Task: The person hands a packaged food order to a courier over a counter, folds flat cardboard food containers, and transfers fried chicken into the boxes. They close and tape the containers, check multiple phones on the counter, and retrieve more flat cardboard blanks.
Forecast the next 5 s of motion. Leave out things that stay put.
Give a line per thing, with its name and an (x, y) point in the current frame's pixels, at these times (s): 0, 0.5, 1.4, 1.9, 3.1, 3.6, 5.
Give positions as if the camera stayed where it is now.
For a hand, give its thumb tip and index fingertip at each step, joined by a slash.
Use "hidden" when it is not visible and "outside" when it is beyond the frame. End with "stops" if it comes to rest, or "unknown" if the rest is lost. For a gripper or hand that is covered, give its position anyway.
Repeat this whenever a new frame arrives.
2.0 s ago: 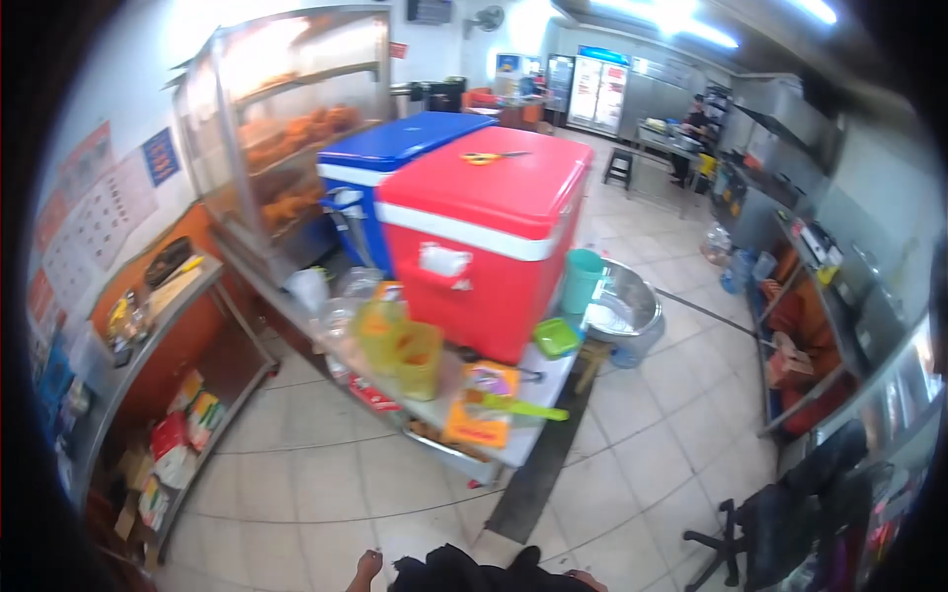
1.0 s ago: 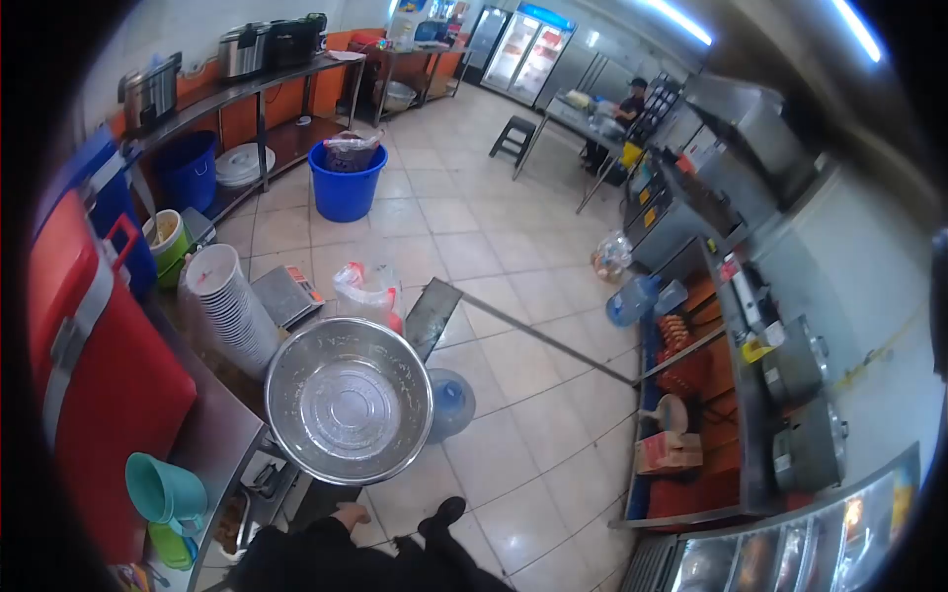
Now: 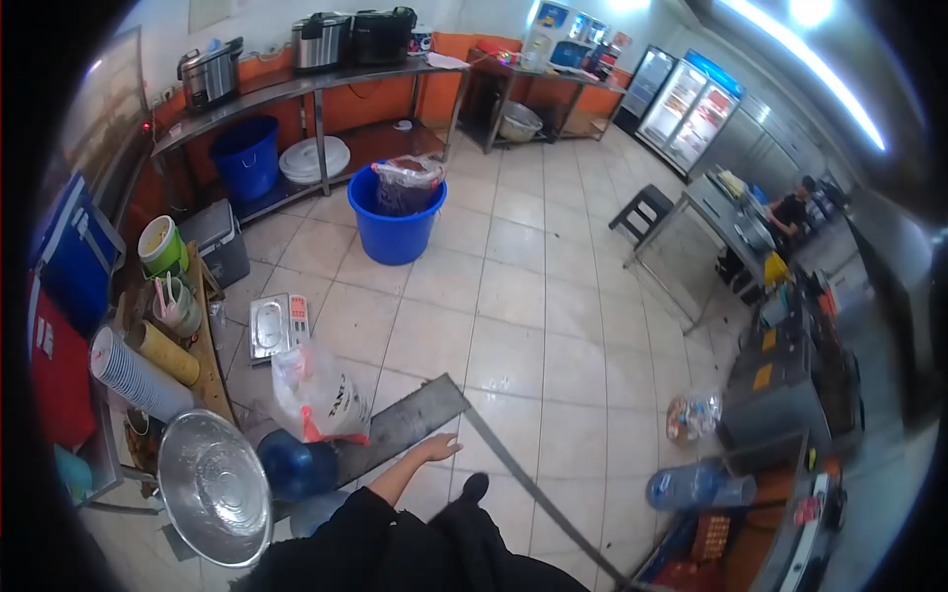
white paper sheet: hidden (335, 15) (335, 15) (335, 15) (330, 7) (308, 16) (275, 241)
left hand: (462, 449)/(453, 438) (396, 457)/(392, 461) (357, 312)/(355, 325) (285, 217)/(283, 226) (288, 162)/(285, 173) (283, 78)/(275, 85) (336, 223)/(328, 244)
right hand: (538, 579)/(541, 581) (591, 348)/(591, 349) (452, 202)/(451, 204) (355, 86)/(353, 88) outside (332, 4)/(321, 4) (344, 209)/(338, 217)

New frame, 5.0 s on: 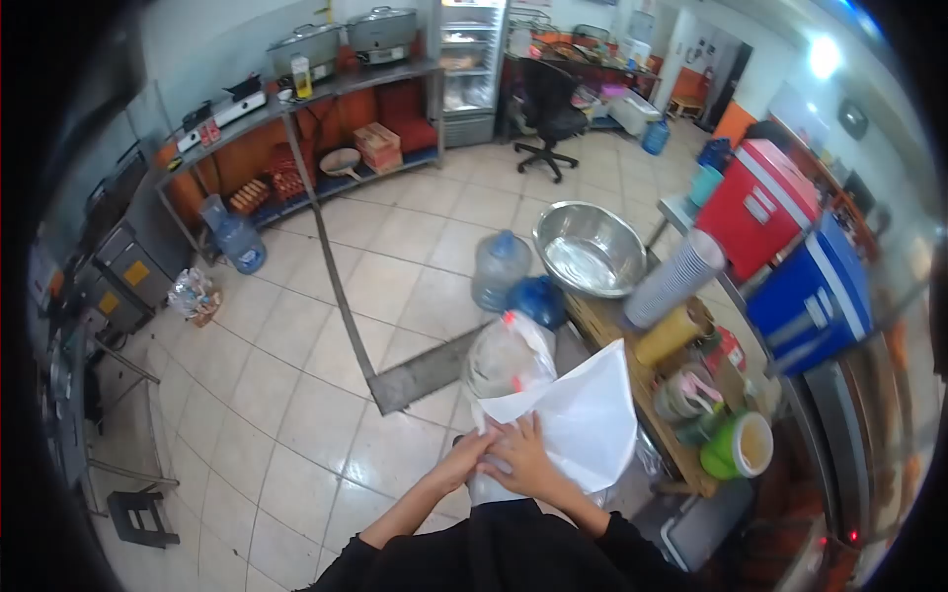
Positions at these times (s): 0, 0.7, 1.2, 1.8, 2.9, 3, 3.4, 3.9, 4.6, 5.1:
white paper sheet: (578, 419) (399, 273) (429, 219) (499, 145) (674, 164) (692, 170) (733, 206) (783, 246) (829, 291) (836, 288)
left hand: (489, 432)/(501, 426) (349, 250)/(347, 250) (394, 185)/(398, 197) (484, 114)/(488, 117) (674, 144)/(678, 150) (691, 148)/(695, 159) (742, 196)/(744, 201) (790, 234)/(794, 237) (833, 279)/(836, 279) (839, 279)/(840, 276)
right hand: (484, 465)/(490, 448) (437, 239)/(440, 249) (472, 194)/(476, 205) (532, 140)/(535, 142) (691, 157)/(690, 160) (707, 166)/(705, 169) (747, 207)/(748, 209) (795, 255)/(795, 253) (836, 296)/(836, 297) (843, 288)/(842, 290)

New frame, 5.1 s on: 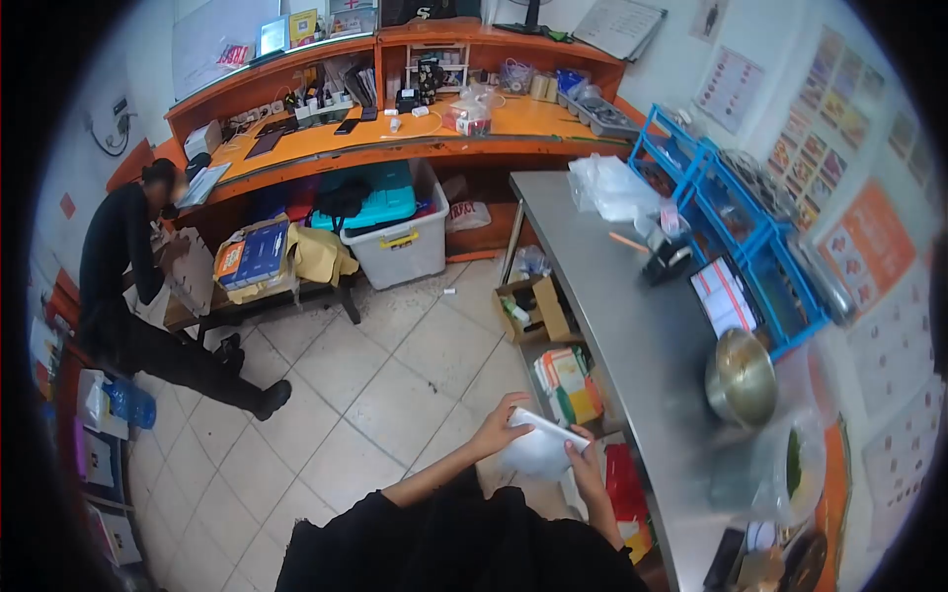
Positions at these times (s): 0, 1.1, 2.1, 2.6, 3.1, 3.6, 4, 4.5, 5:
white paper sheet: (541, 445) (475, 194) (417, 139) (409, 153) (414, 157) (418, 164) (418, 162) (421, 148) (528, 116)
clear bagged food cup with receipt label: (478, 98) (478, 98) (481, 82) (487, 38) (477, 23) (448, 14) (450, 20) (454, 16) hidden
left hand: (531, 430)/(528, 397) (471, 182)/(474, 189) (411, 129)/(416, 136) (401, 141)/(405, 146) (398, 145)/(403, 150) (401, 150)/(406, 155) (400, 152)/(404, 156) (403, 138)/(410, 143) (516, 143)/(523, 140)
right hand: (569, 442)/(570, 432) (494, 186)/(493, 190) (487, 94)/(490, 88) (500, 43)/(494, 43) (491, 32)/(482, 33) (454, 11)/(451, 8) (441, 22)/(452, 11) (503, 113)/(512, 109) (538, 254)/(560, 263)

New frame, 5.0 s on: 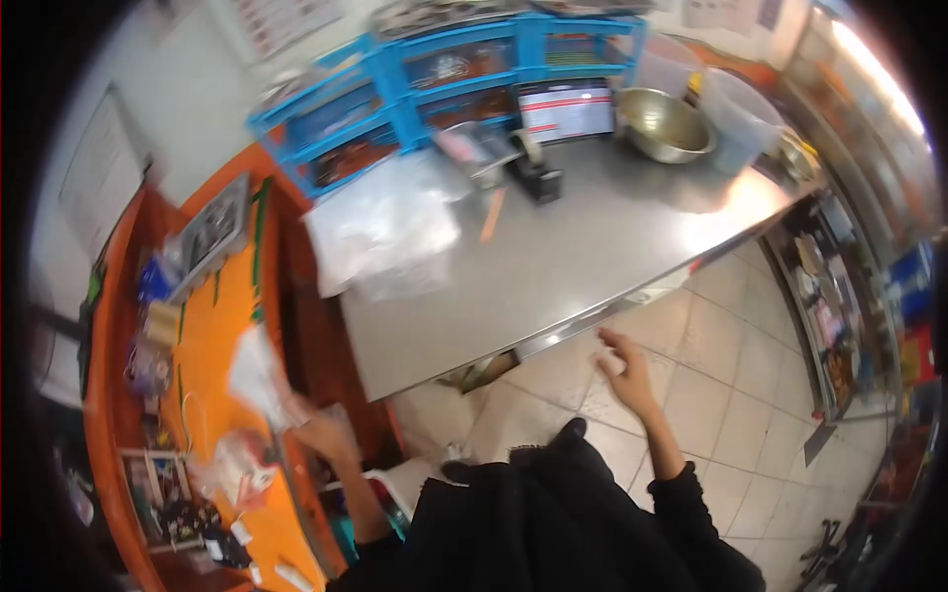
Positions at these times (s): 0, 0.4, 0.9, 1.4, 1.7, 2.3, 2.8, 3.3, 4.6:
white paper sheet: (261, 379) (729, 343) (845, 118) hidden hidden hidden hidden hidden hidden
orange, green and white cardboard food box: hidden hidden hidden hidden (690, 251) (690, 251) (686, 251) (687, 252) (781, 279)
left hand: (326, 402)/(312, 389) (722, 320)/(729, 312) (734, 222)/(726, 205) (727, 204)/(724, 202) (763, 244)/(747, 233) (748, 312)/(741, 307) (751, 308)/(755, 303) (745, 312)/(751, 303) (761, 311)/(750, 304)
right hand: (594, 362)/(604, 330) (752, 335)/(748, 333) (840, 138)/(842, 127) (779, 120)/(775, 115) (773, 247)/(760, 233) (693, 281)/(687, 273) (686, 273)/(685, 269) (686, 272)/(685, 269) (769, 260)/(760, 257)

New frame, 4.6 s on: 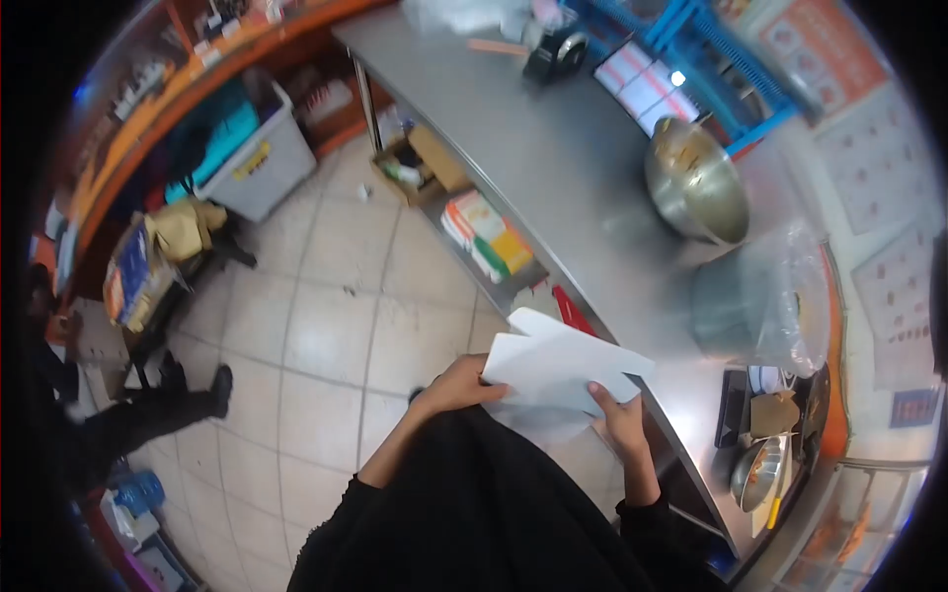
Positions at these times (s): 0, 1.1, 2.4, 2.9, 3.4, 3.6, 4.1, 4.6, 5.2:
orange, green and white cardboard food box: (557, 377) (499, 29) (508, 15) (548, 0) (616, 34) (628, 27) (603, 10) outside outside
left hand: (504, 390)/(512, 369) (458, 50)/(454, 26) (532, 40)/(539, 37) outside (536, 83)/(554, 85) (565, 81)/(572, 81) (547, 45)/(551, 41) outside outside
right hand: (595, 386)/(595, 373) (542, 60)/(573, 48) (560, 61)/(566, 56) (588, 55)/(602, 59) (604, 96)/(614, 107) (582, 81)/(623, 94) (584, 71)/(612, 79) (561, 27)/(590, 22) (571, 27)/(587, 31)

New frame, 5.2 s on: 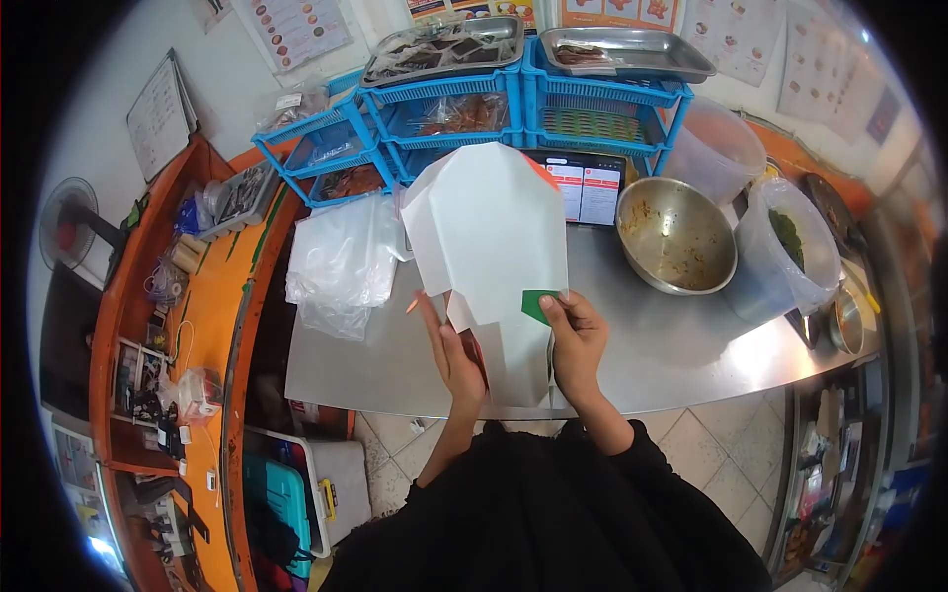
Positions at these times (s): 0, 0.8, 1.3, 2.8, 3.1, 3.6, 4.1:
orange, green and white cardboard food box: (492, 274) (420, 294) (420, 303) (490, 283) (566, 300) (704, 372) (798, 464)
left hand: (451, 322)/(420, 297) (393, 304)/(415, 289) (396, 311)/(423, 298) (476, 296)/(504, 292) (532, 288)/(558, 302) (720, 371)/(707, 412) (798, 517)/(790, 526)
right hand: (544, 303)/(549, 280) (538, 332)/(532, 311) (540, 337)/(529, 324) (592, 349)/(619, 326) (654, 369)/(662, 352) (720, 478)/(726, 471) (782, 537)/(792, 538)

